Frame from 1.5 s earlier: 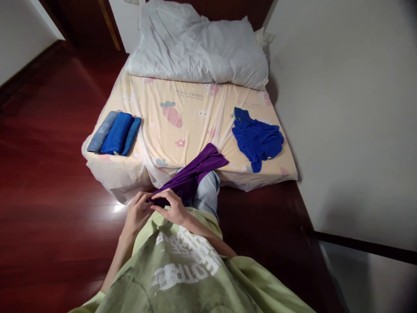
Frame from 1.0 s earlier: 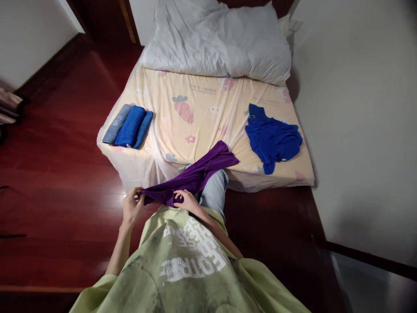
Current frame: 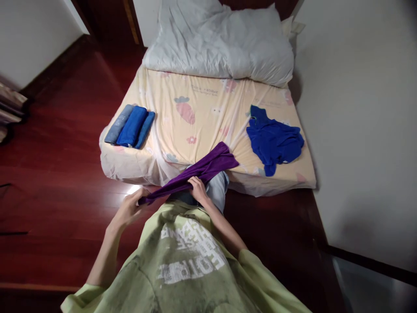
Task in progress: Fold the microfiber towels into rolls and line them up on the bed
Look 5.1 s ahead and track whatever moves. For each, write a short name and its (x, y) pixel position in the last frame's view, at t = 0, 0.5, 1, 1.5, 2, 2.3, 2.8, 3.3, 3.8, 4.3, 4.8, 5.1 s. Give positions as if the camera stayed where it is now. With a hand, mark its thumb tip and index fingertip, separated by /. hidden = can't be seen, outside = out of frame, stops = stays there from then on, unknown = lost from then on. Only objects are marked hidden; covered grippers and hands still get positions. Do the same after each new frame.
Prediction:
purple microfiber towel: (193, 175) (176, 180) (148, 167) (193, 160) (203, 152) (205, 141) (201, 158) (206, 142) (207, 114) (201, 138) (199, 141) (198, 142)
left hand: (146, 201)/(148, 201) (116, 195)/(104, 198) (44, 153)/(38, 162) (74, 109)/(62, 107) (92, 104)/(92, 103) (93, 97)/(97, 97) (81, 120)/(82, 120) (123, 91)/(123, 97) (128, 105)/(127, 105) (143, 148)/(145, 145) (144, 152)/(148, 149) (146, 152)/(149, 150)
right hand: (191, 188)/(185, 183) (221, 178)/(214, 171) (249, 166)/(245, 160) (288, 168)/(293, 162) (325, 140)/(320, 140) (332, 140)/(325, 140) (326, 164)/(320, 160) (295, 113)/(297, 120) (282, 124)/(286, 125) (249, 156)/(252, 160) (249, 165)/(248, 164) (247, 169)/(246, 165)

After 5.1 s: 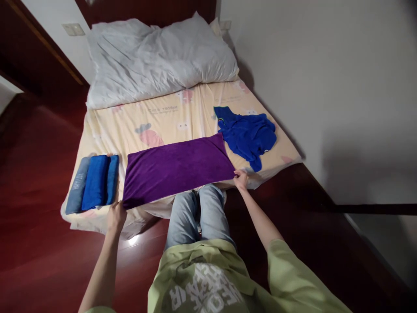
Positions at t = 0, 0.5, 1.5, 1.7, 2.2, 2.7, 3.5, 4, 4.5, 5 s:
purple microfiber towel: (177, 169) (173, 167) (170, 168) (170, 168) (172, 168) (183, 166) (186, 168) (185, 167) (180, 167) (180, 167)
left hand: (123, 207)/(126, 202) (155, 177)/(151, 169) (156, 176)/(152, 167) (156, 176)/(152, 168) (156, 177)/(152, 169) (154, 180)/(150, 171) (132, 155)/(134, 154) (140, 154)/(138, 147) (145, 166)/(139, 158) (171, 205)/(174, 194)
right hand: (236, 176)/(233, 172) (228, 152)/(226, 147) (217, 137)/(218, 135) (219, 133)/(220, 131) (210, 146)/(209, 139) (222, 169)/(222, 159) stops

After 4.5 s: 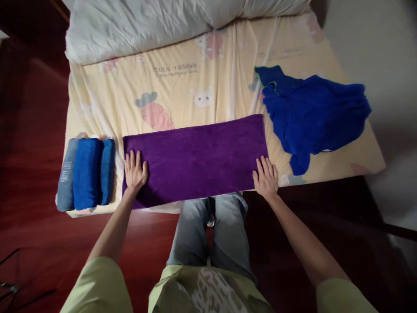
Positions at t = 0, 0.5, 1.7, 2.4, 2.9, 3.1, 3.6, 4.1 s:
left hand: (146, 160)/(138, 147) (179, 223)/(183, 206) (196, 250)/(195, 238) (182, 183)/(187, 182) (194, 128)/(193, 125) (196, 132)/(194, 128) (196, 124)/(194, 120) (195, 115)/(194, 113)
right hand: (255, 173)/(258, 159) (253, 176)/(256, 164) (202, 209)/(205, 210) (199, 202)/(201, 203) (201, 199)/(200, 199) (201, 198)/(201, 198) (201, 199)/(200, 200) (207, 207)/(204, 210)

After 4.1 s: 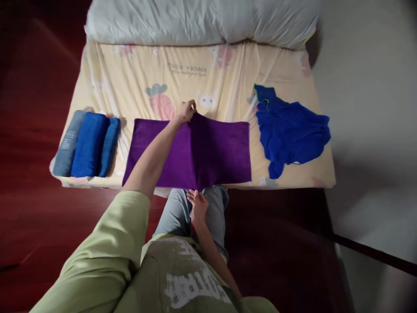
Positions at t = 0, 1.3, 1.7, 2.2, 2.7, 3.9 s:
purple microfiber towel: (192, 151) (208, 114) (211, 193) (195, 171) (194, 118) (188, 151)

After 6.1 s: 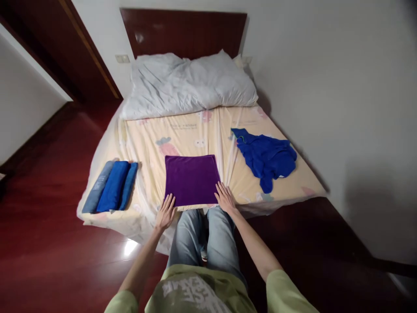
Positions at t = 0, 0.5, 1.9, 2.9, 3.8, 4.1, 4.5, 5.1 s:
left hand: (176, 208)/(177, 197) (165, 212)/(169, 204) (166, 197)/(169, 194) (167, 191)/(165, 192) (170, 189)/(169, 193) (169, 184)/(168, 184) (167, 184)/(167, 183) (175, 195)/(180, 187)
right hand: (216, 194)/(215, 184) (228, 206)/(222, 196) (225, 195)/(220, 192) (222, 187)/(223, 190) (221, 185)/(221, 187) (221, 183)/(222, 184) (223, 183)/(223, 183) (216, 192)/(212, 185)

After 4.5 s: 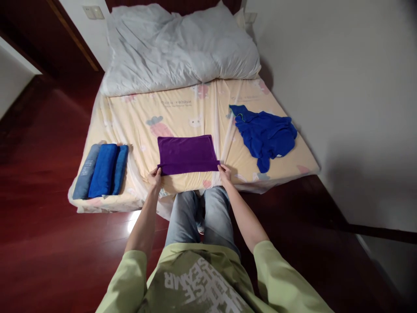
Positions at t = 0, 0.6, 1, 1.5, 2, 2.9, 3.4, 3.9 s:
purple microfiber towel: (188, 155) (187, 154) (186, 155) (187, 174) (187, 173) (186, 167) stops
left hand: (160, 168)/(160, 167) (170, 178)/(174, 171) (164, 175)/(171, 167) (161, 199)/(169, 189) (157, 197)/(163, 186) (158, 183)/(158, 183) (159, 183)/(159, 185) (169, 186)/(170, 176)
right hand: (218, 165)/(218, 165) (212, 174)/(208, 167) (213, 171)/(207, 164) (219, 190)/(210, 183) (220, 185)/(213, 177) (216, 170)/(217, 172) (215, 170)/(217, 172) (212, 178)/(206, 168)

